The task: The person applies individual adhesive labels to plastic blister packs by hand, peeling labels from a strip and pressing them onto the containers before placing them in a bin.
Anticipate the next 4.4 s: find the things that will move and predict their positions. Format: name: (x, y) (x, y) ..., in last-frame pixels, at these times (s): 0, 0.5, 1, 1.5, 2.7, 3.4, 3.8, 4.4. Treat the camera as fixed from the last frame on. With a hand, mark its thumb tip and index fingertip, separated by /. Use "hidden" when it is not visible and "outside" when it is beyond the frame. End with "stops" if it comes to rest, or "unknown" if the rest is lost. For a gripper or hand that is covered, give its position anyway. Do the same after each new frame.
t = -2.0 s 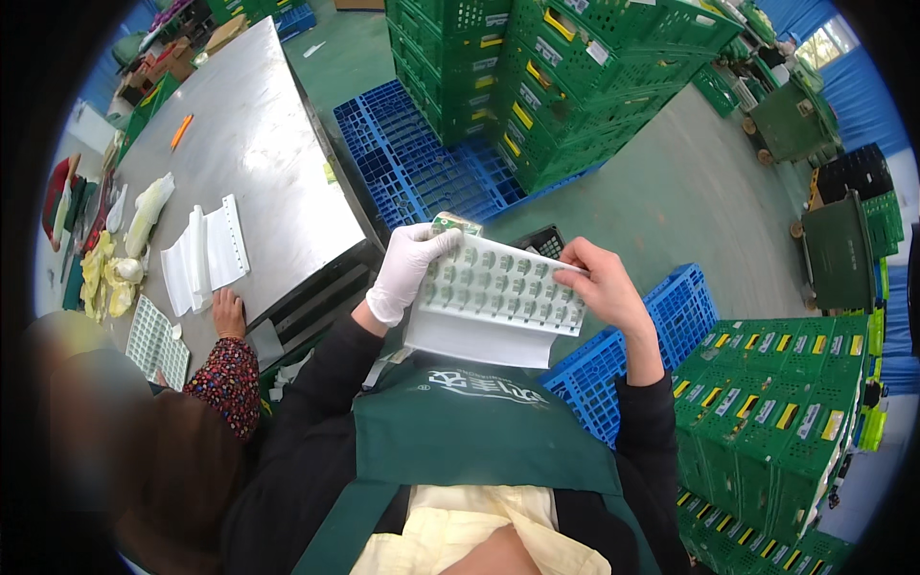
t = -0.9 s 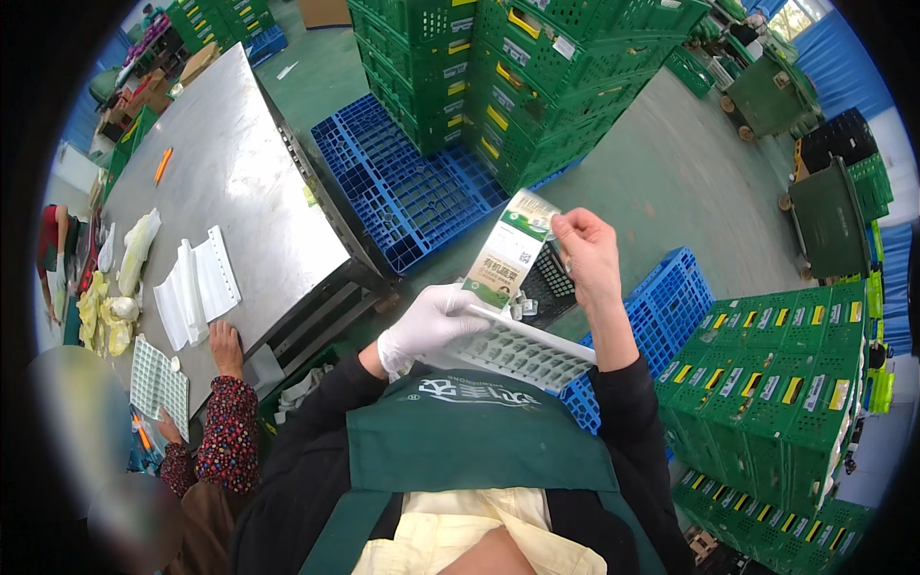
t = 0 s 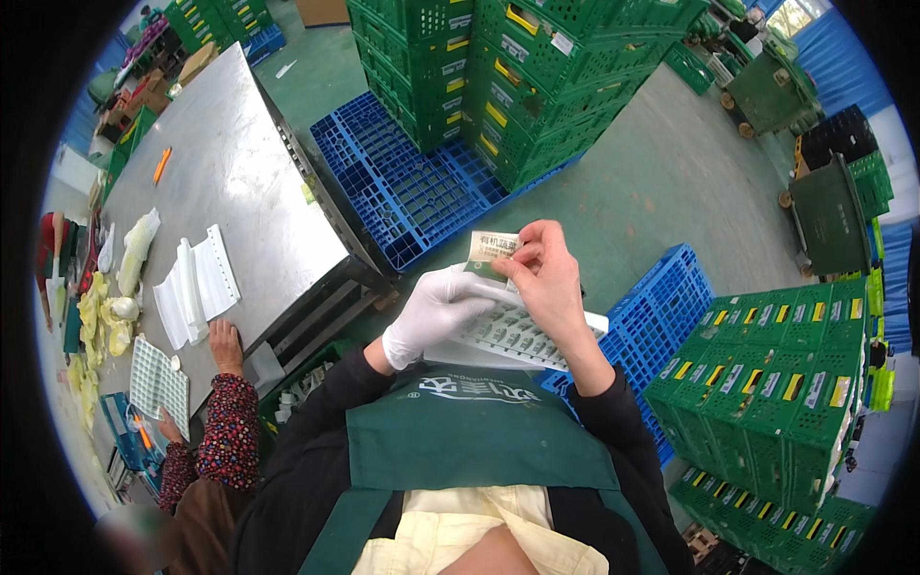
white sheet of small green stickers: (506, 333) (547, 238) (505, 289) (485, 313) (506, 343) (516, 353) (505, 336) (502, 337)
strip of green and beige product labels: (493, 252) (488, 142) (453, 226) (454, 235) (496, 253) (528, 247) (492, 258) (492, 241)
left hand: (485, 308)/(496, 294) (485, 185)/(485, 154) (446, 246)/(446, 237) (446, 252)/(447, 241) (489, 316)/(494, 306) (492, 323)/(496, 318) (491, 311)/(492, 301) (486, 309)/(494, 297)
right hand: (502, 261)/(525, 238) (636, 234)/(660, 201) (591, 270)/(599, 277) (542, 290)/(564, 271) (513, 260)/(511, 259) (554, 221)/(547, 227) (521, 244)/(540, 233) (498, 265)/(521, 247)

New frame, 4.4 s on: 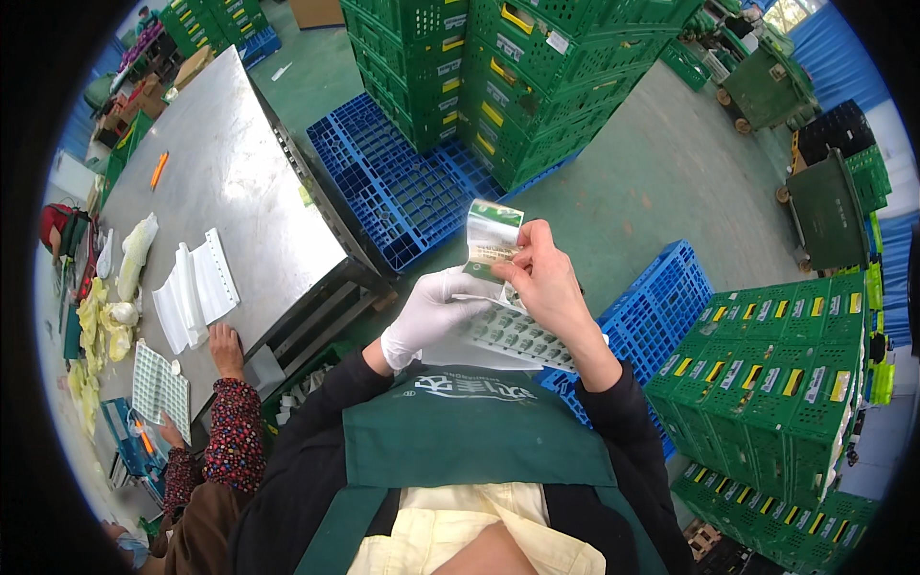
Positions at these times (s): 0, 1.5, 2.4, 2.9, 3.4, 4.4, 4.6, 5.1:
white sheet of small green stickers: (503, 336) (507, 356) (509, 343) (518, 339) (512, 341) (491, 309) (506, 336) (509, 332)
strip of green and beige product labels: (492, 241) (515, 250) (494, 261) (512, 244) (518, 235) (479, 249) (509, 244) (493, 260)
left hand: (486, 309)/(495, 297) (490, 316)/(498, 309) (487, 309)/(497, 300) (488, 310)/(500, 300) (483, 313)/(492, 306) (478, 293)/(488, 278) (494, 317)/(504, 304) (487, 315)/(497, 302)
right hand: (498, 265)/(521, 247) (538, 235)/(528, 235) (512, 261)/(525, 264) (548, 228)/(555, 217) (548, 205)/(545, 222) (532, 258)/(537, 262) (529, 237)/(518, 238) (521, 245)/(536, 256)

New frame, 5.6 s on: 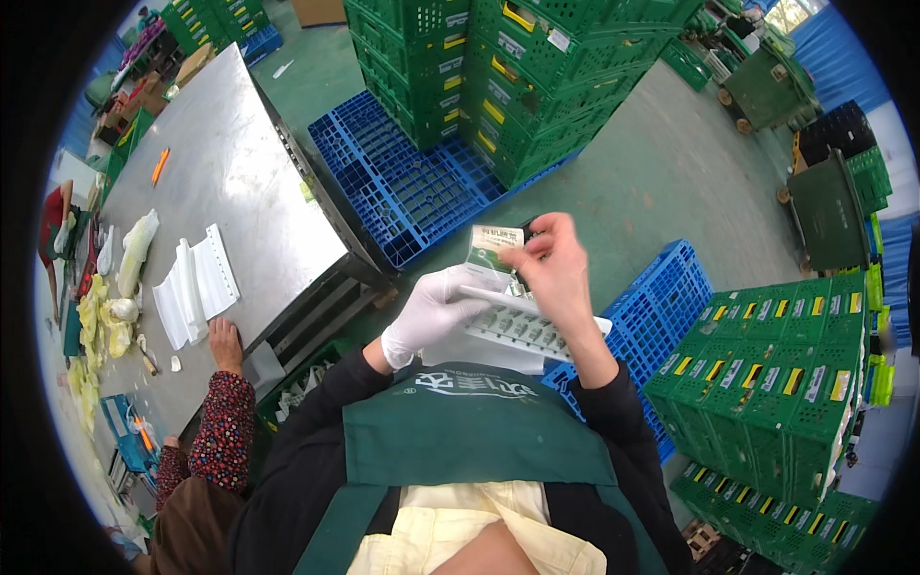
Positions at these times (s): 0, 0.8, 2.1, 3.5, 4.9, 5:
white sheet of small green stickers: (506, 328) (494, 289) (508, 321) (512, 336) (484, 308) (483, 312)
strip of green and beige product labels: (494, 250) (440, 233) (506, 228) (524, 239) (478, 246) (488, 246)
left hand: (483, 307)/(498, 289) (439, 261)/(442, 247) (491, 297)/(502, 287) (489, 315)/(496, 305) (465, 264)/(469, 258) (473, 266)/(476, 261)
right hand: (522, 246)/(543, 227) (572, 269)/(582, 265) (526, 222)/(513, 234) (564, 212)/(565, 215) (526, 292)/(545, 275) (515, 286)/(535, 269)

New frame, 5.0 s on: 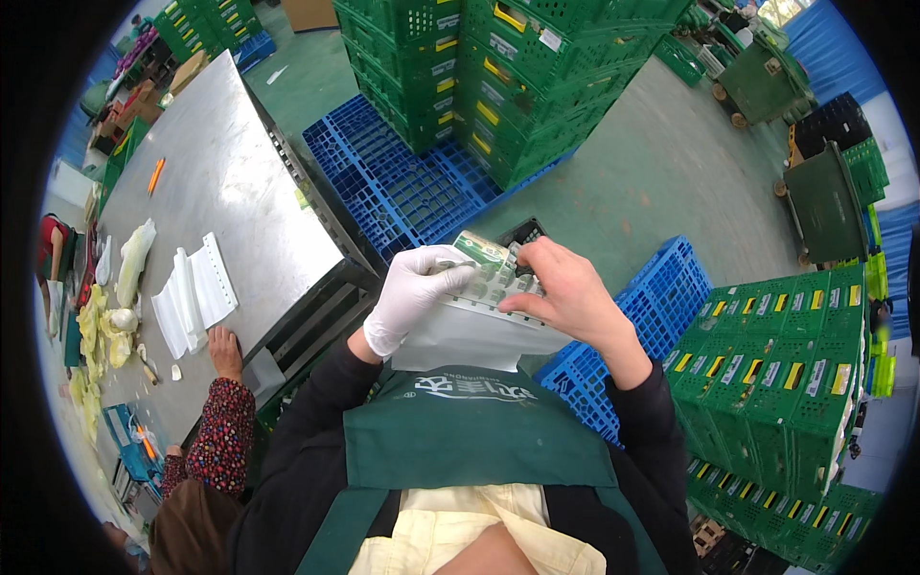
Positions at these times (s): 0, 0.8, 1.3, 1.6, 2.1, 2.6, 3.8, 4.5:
white sheet of small green stickers: (479, 316) (487, 310) (501, 329) (499, 325) (495, 331) (503, 328) (469, 330) (503, 333)
strip of green and beige product labels: (483, 250) (476, 234) (486, 250) (481, 246) (483, 249) (491, 256) (472, 244) (510, 225)
left hand: (468, 270)/(472, 265) (470, 258)/(475, 256) (482, 301)/(491, 290) (481, 302)/(485, 292) (481, 304)/(491, 291) (484, 309)/(494, 297) (480, 286)/(484, 278) (479, 306)/(491, 295)
right hand: (510, 289)/(530, 273) (515, 259)/(535, 257) (534, 230)/(535, 248) (506, 255)/(511, 258) (501, 249)/(519, 254) (522, 245)/(535, 223) (476, 282)/(481, 267) (541, 206)/(541, 218)

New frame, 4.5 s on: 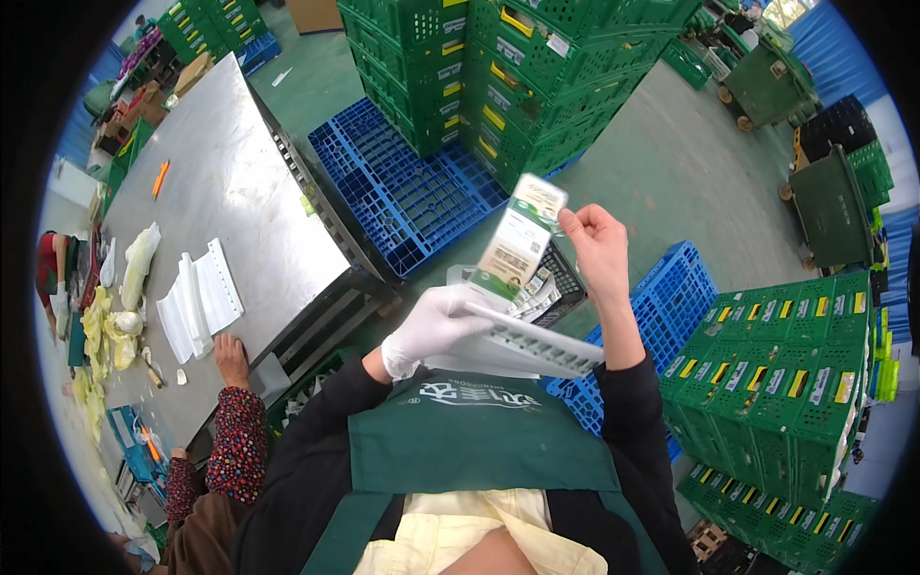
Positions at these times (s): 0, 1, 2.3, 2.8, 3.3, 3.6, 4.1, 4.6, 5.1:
white sheet of small green stickers: (510, 346) (493, 318) (483, 308) (471, 313) (503, 357) (497, 345) (505, 347) (509, 356) (497, 349)
strip of green and beige product labels: (519, 239) (467, 253) (437, 239) (437, 239) (513, 247) (484, 262) (490, 266) (517, 260) (488, 268)
left hand: (487, 319)/(499, 308) (468, 296)/(472, 278) (430, 257)/(432, 250) (431, 254)/(434, 246) (485, 324)/(494, 314) (483, 319)/(495, 305) (481, 330)/(491, 321) (487, 336)/(496, 328) (486, 326)/(495, 317)
right hand: (550, 219)/(550, 231) (543, 241)/(576, 215) (549, 296)/(581, 267) (536, 319)/(540, 315) (540, 227)/(528, 236) (503, 268)/(519, 277) (533, 252)/(539, 262) (535, 243)/(532, 248) (512, 273)/(518, 268)

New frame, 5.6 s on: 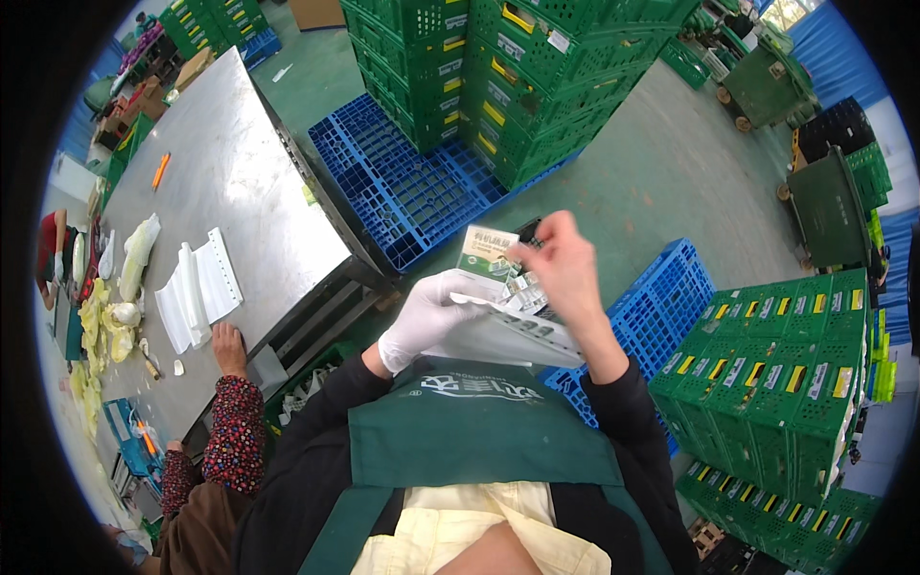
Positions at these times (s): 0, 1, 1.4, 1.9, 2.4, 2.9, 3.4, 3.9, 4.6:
white sheet of small green stickers: (500, 336) (484, 313) (500, 336) (501, 331) (494, 328) (491, 332) (500, 342) (473, 335) (497, 341)
strip of green and beige product labels: (489, 253) (471, 237) (504, 242) (498, 238) (485, 252) (485, 256) (488, 257) (474, 261) (478, 268)
left hand: (485, 311)/(494, 296) (476, 272)/(484, 263) (484, 306)/(490, 297) (486, 307)/(495, 297) (481, 303)/(493, 287) (480, 307)/(485, 303) (480, 316)/(485, 312) (482, 300)/(485, 293) (479, 319)/(484, 309)
right hand: (517, 252)/(543, 245) (507, 277)/(521, 277) (544, 219)/(542, 234) (516, 242)/(510, 243) (503, 261)/(507, 260) (490, 270)/(502, 235) (534, 234)/(534, 236) (483, 302)/(486, 283) (518, 254)/(525, 265)

